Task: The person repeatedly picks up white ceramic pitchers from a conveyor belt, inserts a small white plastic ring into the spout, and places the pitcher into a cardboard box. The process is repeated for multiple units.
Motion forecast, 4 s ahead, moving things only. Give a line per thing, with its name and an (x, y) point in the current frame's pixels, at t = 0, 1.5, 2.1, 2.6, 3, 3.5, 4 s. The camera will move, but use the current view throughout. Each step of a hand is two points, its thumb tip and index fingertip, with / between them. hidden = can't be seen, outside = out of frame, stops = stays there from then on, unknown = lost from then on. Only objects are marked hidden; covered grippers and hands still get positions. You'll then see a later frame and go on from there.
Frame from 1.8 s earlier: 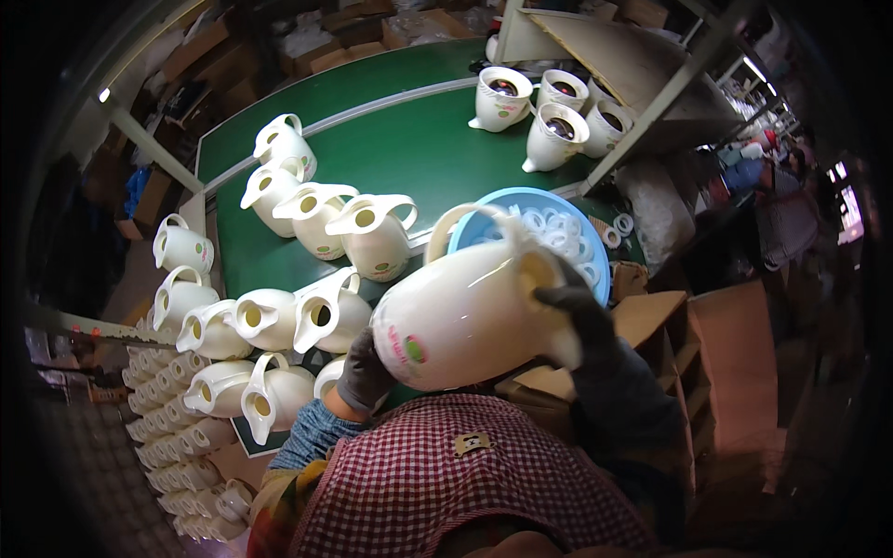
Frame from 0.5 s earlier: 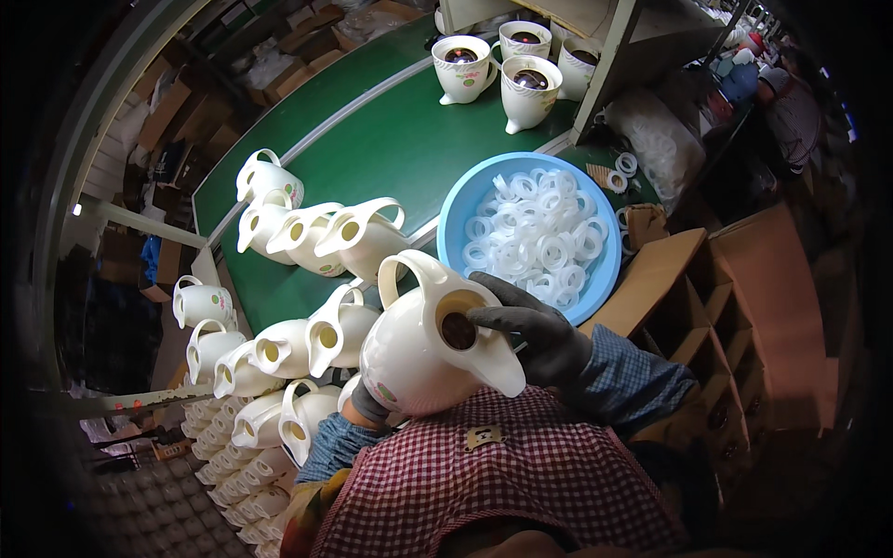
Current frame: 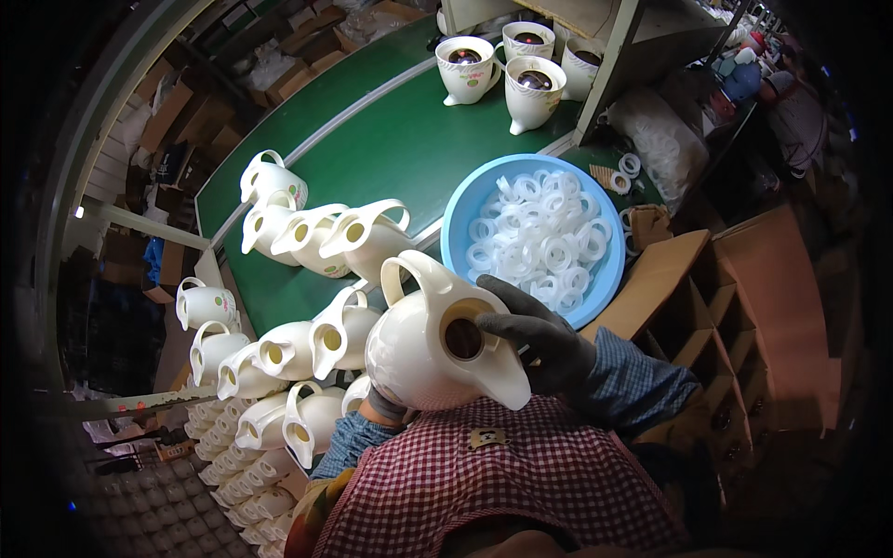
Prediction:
white pitcher shell: (438, 342) (404, 95) (422, 93) stops
shiny glass flask liner: (460, 339) (402, 89) (417, 82) stops
shiny glass flask liner: hidden hidden (749, 386) (717, 420) (759, 371) (424, 351) (414, 331)
left hand: (463, 361)/(450, 302) (394, 113)/(410, 95) (440, 150)/(458, 119) (448, 306)/(476, 279) (501, 402)/(525, 363) (381, 364)/(424, 330) (376, 355)/(409, 324)
right hand: (488, 390)/(480, 325) (485, 340)/(472, 306) (521, 348)/(511, 308) (711, 401)/(721, 394) (764, 401)/(793, 367) (506, 235)/(502, 215) (528, 205)/(529, 195)

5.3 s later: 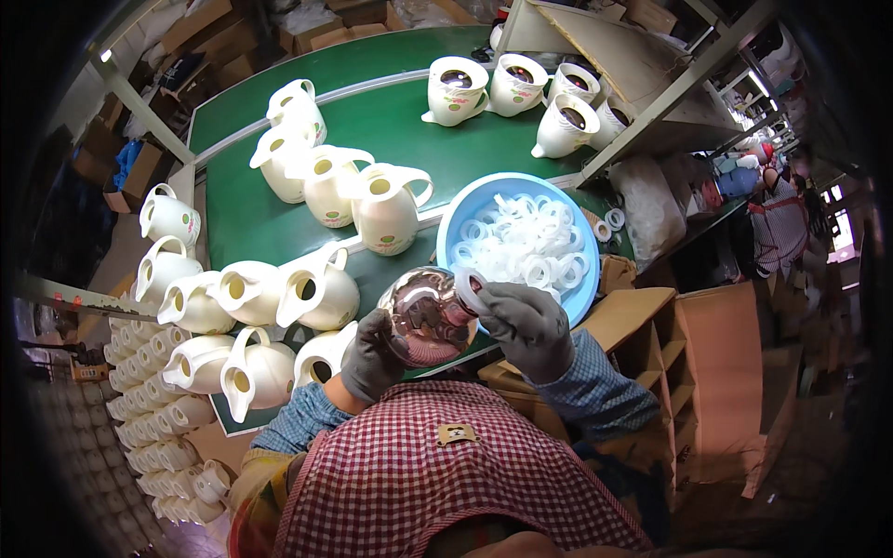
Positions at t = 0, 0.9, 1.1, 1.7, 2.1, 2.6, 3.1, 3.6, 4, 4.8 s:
white pitcher shell: (386, 209) (386, 209) (385, 201) (536, 233) (425, 322) (420, 328) (429, 328) (433, 330) (446, 325) (437, 319)
shiny glass flask liner: (427, 317) (367, 280) (353, 272) (381, 290) (416, 302) (466, 319) (470, 327) (474, 330) (482, 317) (470, 310)
white plastic ring: (470, 292) (402, 250) (383, 244) (421, 267) hidden hidden hidden hidden hidden hidden
left hand: (379, 307)/(422, 294) (329, 294)/(373, 270) (317, 293)/(354, 265) (340, 299)/(384, 271) (413, 332)/(428, 288) (437, 350)/(447, 295) (446, 355)/(457, 296) (445, 357)/(459, 301) unknown
right hand: (480, 319)/(489, 306) (419, 244)/(417, 182) (394, 231)/(401, 180) (599, 222)/(593, 177) (471, 375)/(489, 316) (472, 381)/(487, 299) (476, 383)/(495, 298) (478, 383)/(491, 309) (485, 381)/(494, 321) (480, 372)/(493, 305)

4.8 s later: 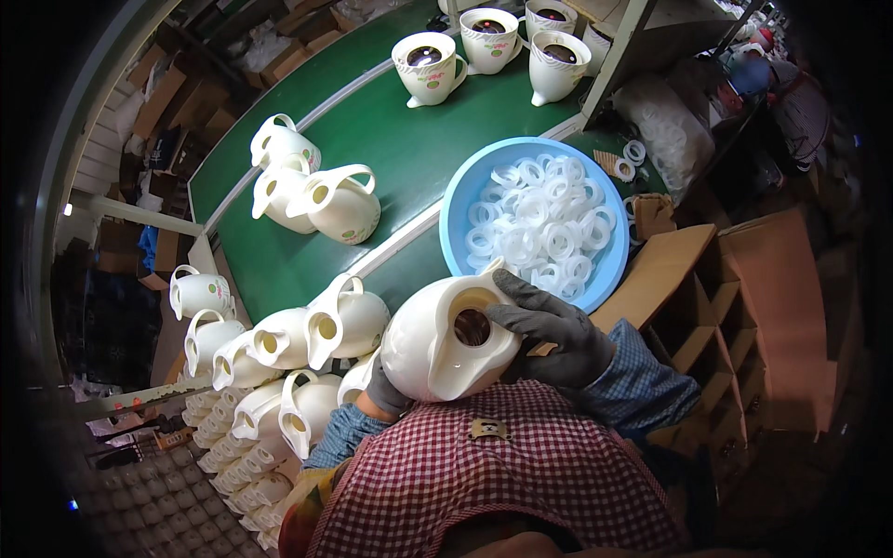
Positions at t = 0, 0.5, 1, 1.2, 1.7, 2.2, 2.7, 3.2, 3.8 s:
white pitcher shell: (446, 338) (409, 248) (497, 87) (489, 83) (503, 78) stops
shiny glass flask liner: (470, 328) (457, 238) (499, 79) (491, 75) (504, 66) stops
shiny glass flask liner: hidden hidden hidden hidden (777, 389) (753, 389) (802, 382) (424, 376) (389, 333)
left hand: (417, 347)/(435, 303) (356, 290)/(358, 265) (491, 113)/(502, 98) (489, 101)/(502, 81) (455, 180)/(468, 161) (441, 312)/(455, 285) (470, 363)/(489, 326) (371, 374)/(424, 338) (353, 356)/(394, 323)
right hand: (504, 382)/(495, 315) (508, 323)/(516, 261) (498, 336)/(487, 302) (489, 343)/(478, 308) (677, 312)/(679, 295) (740, 385)/(750, 380) (795, 381)/(818, 360) (494, 350)/(470, 302) (497, 201)/(503, 193)

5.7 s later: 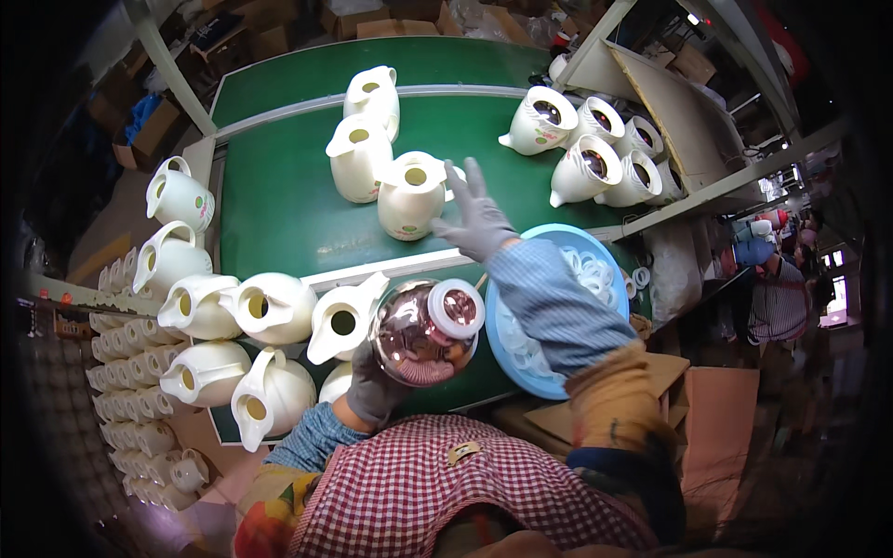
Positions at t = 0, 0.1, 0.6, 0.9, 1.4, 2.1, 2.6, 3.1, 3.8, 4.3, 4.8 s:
white pitcher shell: (413, 197) (408, 198) (618, 252) (560, 372) (475, 395) (481, 387) (486, 332) (464, 111) (490, 120) stops
shiny glass flask liner: (424, 332) (416, 330) (440, 341) (423, 349) (522, 396) (531, 394) (496, 191) (473, 104) (495, 108) stops
shiny glass flask liner: hidden hidden hidden hidden hidden hidden hidden hidden (688, 511) (636, 527) (688, 452)
white plastic ring: (456, 308) (449, 312) (477, 315) hidden hidden hidden hidden hidden hidden hidden hidden
left hand: (362, 340)/(415, 307) (355, 344)/(406, 310) (383, 345)/(428, 311) (404, 353)/(444, 326) (472, 418)/(487, 359) (472, 404)/(493, 353) (411, 337)/(411, 291) (466, 133)/(475, 120) (496, 218)/(522, 204) (499, 344)/(525, 332) (517, 444)/(541, 396)
right hand: (434, 233)/(445, 171) (402, 227)/(415, 175) (674, 280)/(678, 229) (611, 395)/(641, 361) (514, 453)/(544, 413) (525, 442)/(557, 404) (527, 405)/(577, 350) (513, 403)/(510, 366) (617, 403)/(625, 379) (638, 531)/(645, 529) (668, 475)/(697, 447)

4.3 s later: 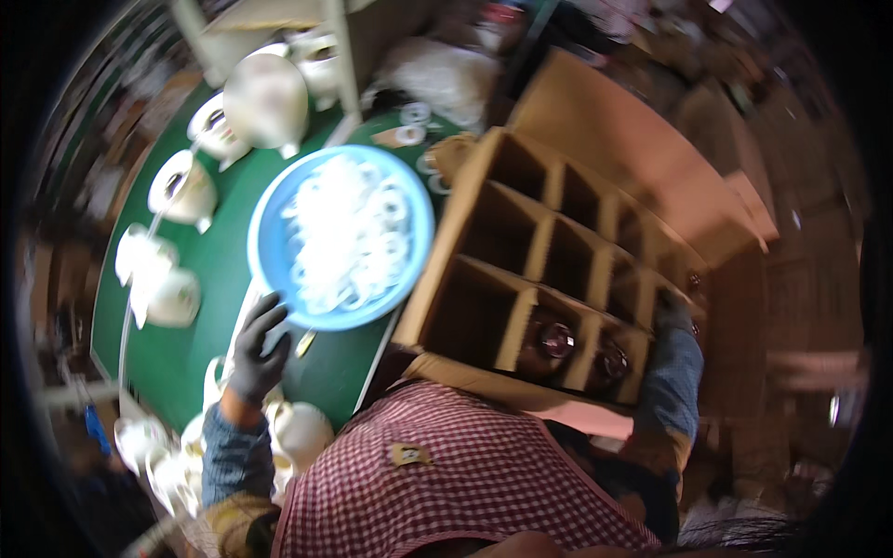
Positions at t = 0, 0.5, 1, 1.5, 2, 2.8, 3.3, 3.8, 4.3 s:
shiny glass flask liner: (667, 304) (417, 288) (234, 391) (228, 382) (221, 385) (233, 421) (198, 414) (201, 391) (198, 393)
white plastic ring: hidden hidden hidden hidden hidden (292, 360) (257, 339) (242, 319) (242, 368)
left hand: (283, 337)/(283, 311) (344, 405)/(333, 345) (228, 422)/(249, 370) (231, 410)/(256, 359) (228, 404)/(248, 355) (244, 409)/(266, 364) (248, 421)/(220, 379) (230, 390)/(247, 346) (232, 404)/(232, 364)
right hand: (677, 303)/(683, 293) (519, 298)/(518, 225) (291, 213)/(288, 205) (293, 214)/(300, 209) (339, 212)/(343, 202) (288, 350)/(271, 334) (264, 383)/(230, 318) (224, 340)/(196, 299) (180, 319)/(163, 285)

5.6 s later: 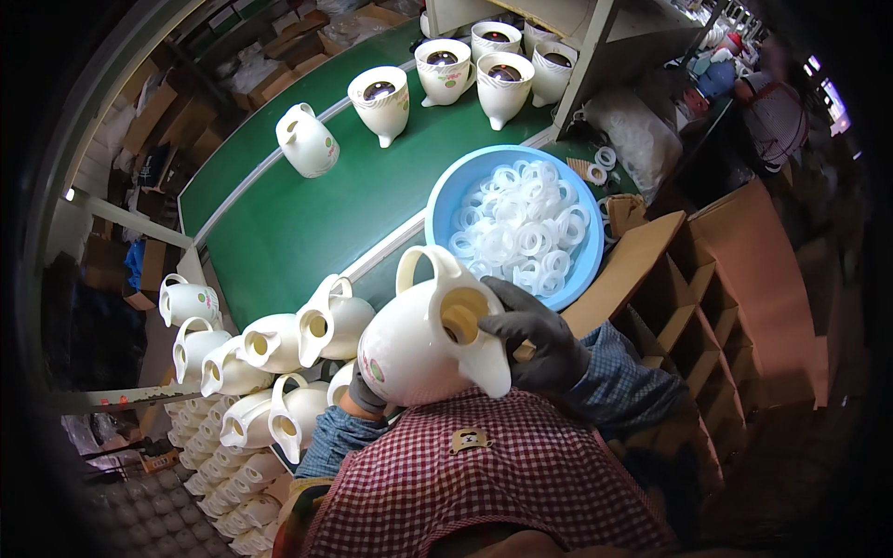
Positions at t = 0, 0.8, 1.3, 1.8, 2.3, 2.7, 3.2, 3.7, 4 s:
white pitcher shell: (430, 335) (427, 337) (430, 331) (435, 323) (443, 321) (449, 324) (446, 324) (446, 306) (406, 249)
shiny glass flask liner: (452, 333) (451, 334) (457, 316) (462, 317) (472, 317) (475, 324) (469, 324) (471, 307) (444, 245)
left hand: (461, 369)/(454, 304) (450, 373)/(442, 313) (465, 368)/(457, 304) (444, 351)/(435, 297) (458, 353)/(445, 294) (469, 353)/(464, 294) (456, 352)/(448, 298) (388, 337)/(413, 299) (358, 290)/(350, 260)
right hand: (479, 380)/(489, 323) (480, 382)/(493, 323) (484, 373)/(496, 310) (487, 371)/(500, 311) (494, 367)/(508, 306) (495, 367)/(509, 308) (499, 367)/(504, 312) (497, 353)/(502, 301) (500, 318)/(513, 248)

